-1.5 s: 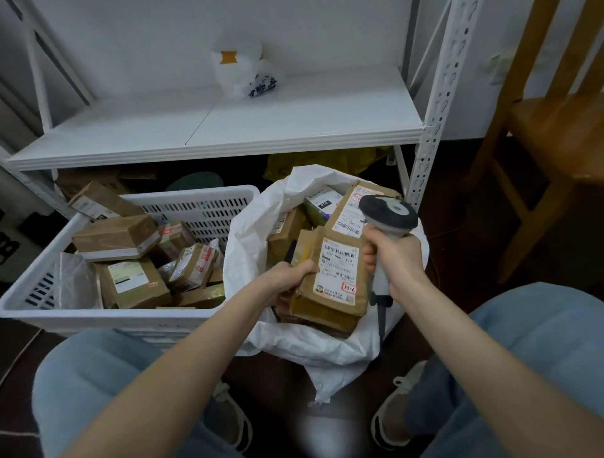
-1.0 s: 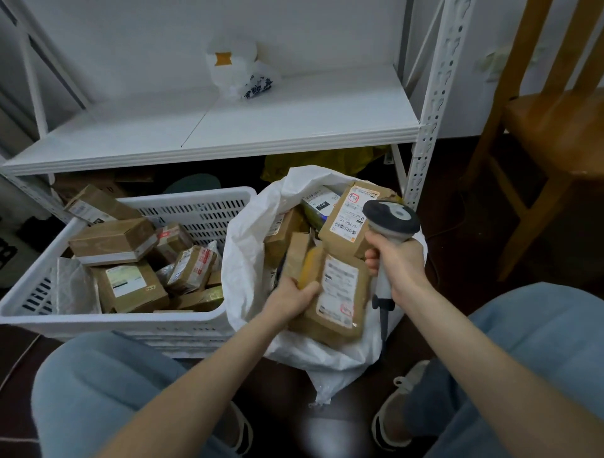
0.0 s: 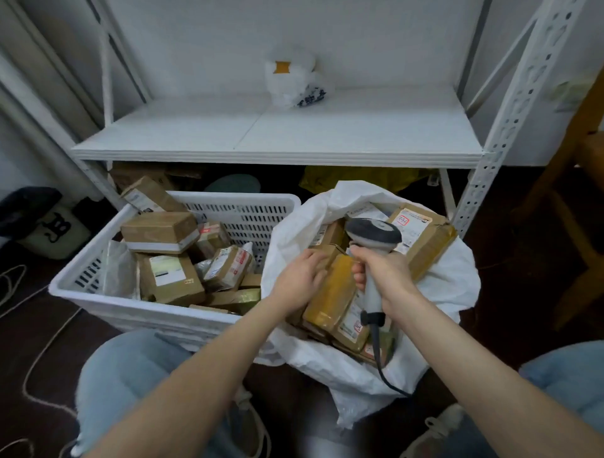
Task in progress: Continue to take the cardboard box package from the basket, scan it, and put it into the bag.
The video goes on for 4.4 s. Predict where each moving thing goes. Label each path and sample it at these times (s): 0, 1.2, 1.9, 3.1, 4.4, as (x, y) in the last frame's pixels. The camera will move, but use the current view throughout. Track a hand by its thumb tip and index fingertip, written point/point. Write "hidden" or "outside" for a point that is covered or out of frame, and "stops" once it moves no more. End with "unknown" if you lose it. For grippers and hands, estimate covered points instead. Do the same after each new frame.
handheld barcode scanner: (373, 251) (250, 237) (255, 241) (393, 256) (402, 277)
small cardboard box labeled 3-3-8: (227, 267) (234, 266) (231, 263) (327, 254) (300, 218)
left hand: (326, 268)/(329, 251) (239, 269)/(225, 269) (239, 257)/(211, 256) (304, 261)/(305, 255) (282, 225)/(274, 214)
right hand: (349, 248)/(351, 258) (238, 237)/(240, 238) (241, 239)/(241, 242) (365, 246)/(372, 246) (373, 272)/(373, 283)

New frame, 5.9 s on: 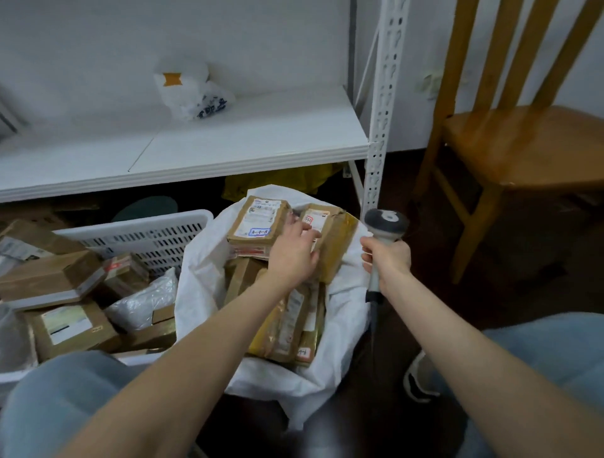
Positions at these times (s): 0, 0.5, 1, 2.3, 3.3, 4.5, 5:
handheld barcode scanner: (382, 241) (385, 237) (378, 198) (392, 289) (386, 322) (302, 237) (331, 201)
white woven sack: (278, 297) (278, 297) (295, 274) (290, 274) (292, 278) (291, 278) (289, 284)
left hand: (316, 247)/(317, 232) (338, 193)/(326, 184) (325, 196)/(321, 198) (231, 306)/(235, 312) (231, 314)/(230, 315) (258, 250)/(238, 266) (241, 229)/(247, 236)
right hand: (357, 237)/(364, 241) (364, 234)/(380, 242) (358, 203)/(370, 199) (370, 294)/(389, 292) (359, 329)/(383, 329) (288, 266)/(294, 247) (303, 210)/(308, 204)

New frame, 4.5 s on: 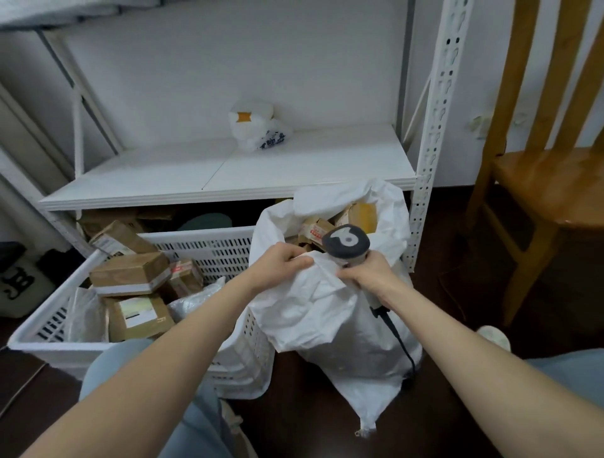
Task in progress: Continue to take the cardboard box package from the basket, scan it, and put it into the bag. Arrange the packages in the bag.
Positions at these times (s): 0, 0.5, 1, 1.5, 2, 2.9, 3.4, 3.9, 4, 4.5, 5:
handheld barcode scanner: (351, 253) (381, 221) (413, 240) (422, 224) (398, 246) (434, 191) (428, 217) (351, 209) (341, 225) (345, 262) (265, 260)
white woven sack: (335, 293) (335, 296) (340, 289) (343, 281) (332, 291) (328, 274) (327, 285) (326, 296) (326, 299) (329, 310) (360, 272)
left hand: (312, 259)/(296, 270) (301, 239)/(307, 245) (345, 285)/(344, 254) (379, 234)/(374, 245) (283, 248)/(269, 257) (224, 176)/(228, 184) (253, 217)/(242, 225) (276, 239)/(254, 210) (287, 268)/(279, 236) (265, 306)/(262, 281) (218, 291)/(209, 270)
right hand: (337, 277)/(342, 261) (355, 227)/(360, 222) (388, 241)/(405, 242) (394, 219)/(411, 227) (383, 255)/(401, 256) (423, 205)/(432, 202) (419, 231)/(427, 232) (322, 194)/(331, 210) (316, 210)/(321, 224) (319, 245)/(327, 257) (238, 252)/(244, 256)

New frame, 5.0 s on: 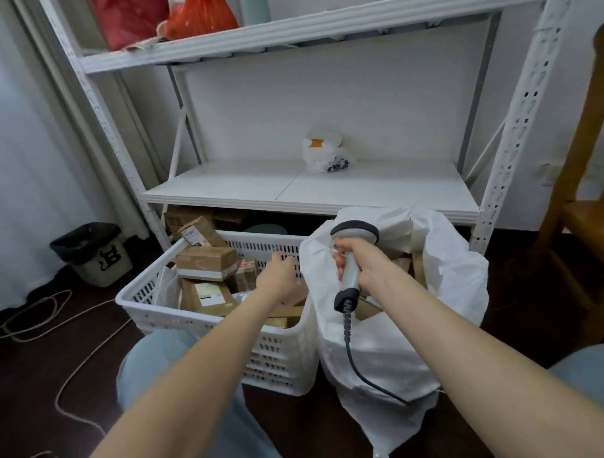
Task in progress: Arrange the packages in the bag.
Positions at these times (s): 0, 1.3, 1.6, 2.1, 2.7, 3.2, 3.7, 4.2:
handheld barcode scanner: (353, 255) (256, 254) (247, 253) (236, 258) (268, 238) (325, 228) (369, 230) (377, 239)
cardboard box with white tape stripe: (206, 263) (205, 257) (205, 260) (208, 263) (234, 234) (283, 218) (321, 235) (329, 231)
left hand: (301, 279)/(293, 261) (228, 257)/(220, 247) (210, 274)/(213, 267) (202, 262)/(196, 265) (206, 244)/(213, 228) (254, 214)/(262, 211) (296, 215)/(301, 223) (302, 236)/(306, 231)
right hand: (332, 245)/(336, 249) (246, 252)/(246, 254) (232, 248)/(238, 252) (218, 251)/(226, 257) (254, 223)/(257, 234) (309, 210)/(306, 222) (342, 229)/(349, 227) (351, 240)/(358, 240)

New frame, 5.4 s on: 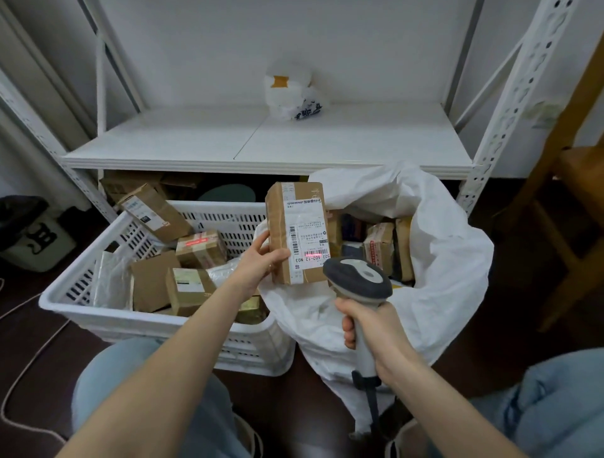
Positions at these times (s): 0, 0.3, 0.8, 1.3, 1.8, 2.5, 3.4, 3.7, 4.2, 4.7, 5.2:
handheld barcode scanner: (361, 302) (361, 302) (393, 223) (412, 204) (391, 210) (218, 250) (242, 221) (289, 215) (317, 226) (328, 235) (339, 221)
cardboard box with white tape stripe: (298, 232) (299, 232) (345, 227) (360, 222) (365, 237) stops
flat cardboard box with yellow-green labels: (190, 289) (190, 289) (190, 289) (190, 289) (190, 289) (195, 290) (195, 231) (231, 220) (250, 210) (269, 234) (293, 208)
left hand: (291, 255)/(276, 232) (291, 254)/(276, 231) (343, 228)/(330, 215) (379, 230)/(358, 210) (341, 234)/(345, 222) (182, 276)/(173, 279) (173, 251)/(161, 233) (182, 241)/(187, 212) (199, 232)/(202, 201) (212, 234)/(223, 206) (264, 250)/(264, 249)
right hand: (334, 304)/(336, 313) (336, 305)/(340, 315) (370, 207)/(370, 216) (392, 194)/(394, 199) (371, 199)/(373, 204) (199, 243)/(203, 247) (223, 210)/(220, 220) (265, 192)/(268, 209) (291, 203)/(297, 212) (301, 212)/(306, 227) (305, 218)/(317, 220)

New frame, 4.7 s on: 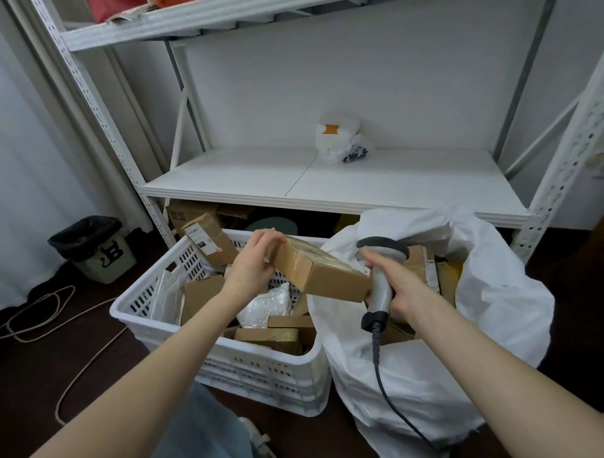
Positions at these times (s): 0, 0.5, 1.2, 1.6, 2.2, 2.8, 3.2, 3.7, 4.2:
handheld barcode scanner: (381, 274) (392, 262) (371, 318) (379, 330) (437, 269) (436, 282) (407, 277) (281, 277) (291, 293)
flat cardboard box with yellow-green labels: (319, 268) (343, 245) (332, 267) (340, 274) (385, 262) (401, 309) (421, 311) stops
left hand: (272, 264)/(284, 239) (321, 283)/(317, 281) (291, 272)/(288, 267) (301, 274)/(299, 267) (363, 248)/(354, 242) (385, 325)/(399, 307) (342, 271)/(354, 266) (248, 309)/(242, 295) (271, 329)/(267, 312)
right hand: (356, 250)/(360, 264) (360, 256)/(370, 259) (346, 321)/(349, 333) (355, 336)/(360, 348) (413, 262)/(409, 267) (416, 276)/(414, 281) (386, 273)/(385, 277) (264, 273)/(266, 278) (277, 289)/(279, 294)

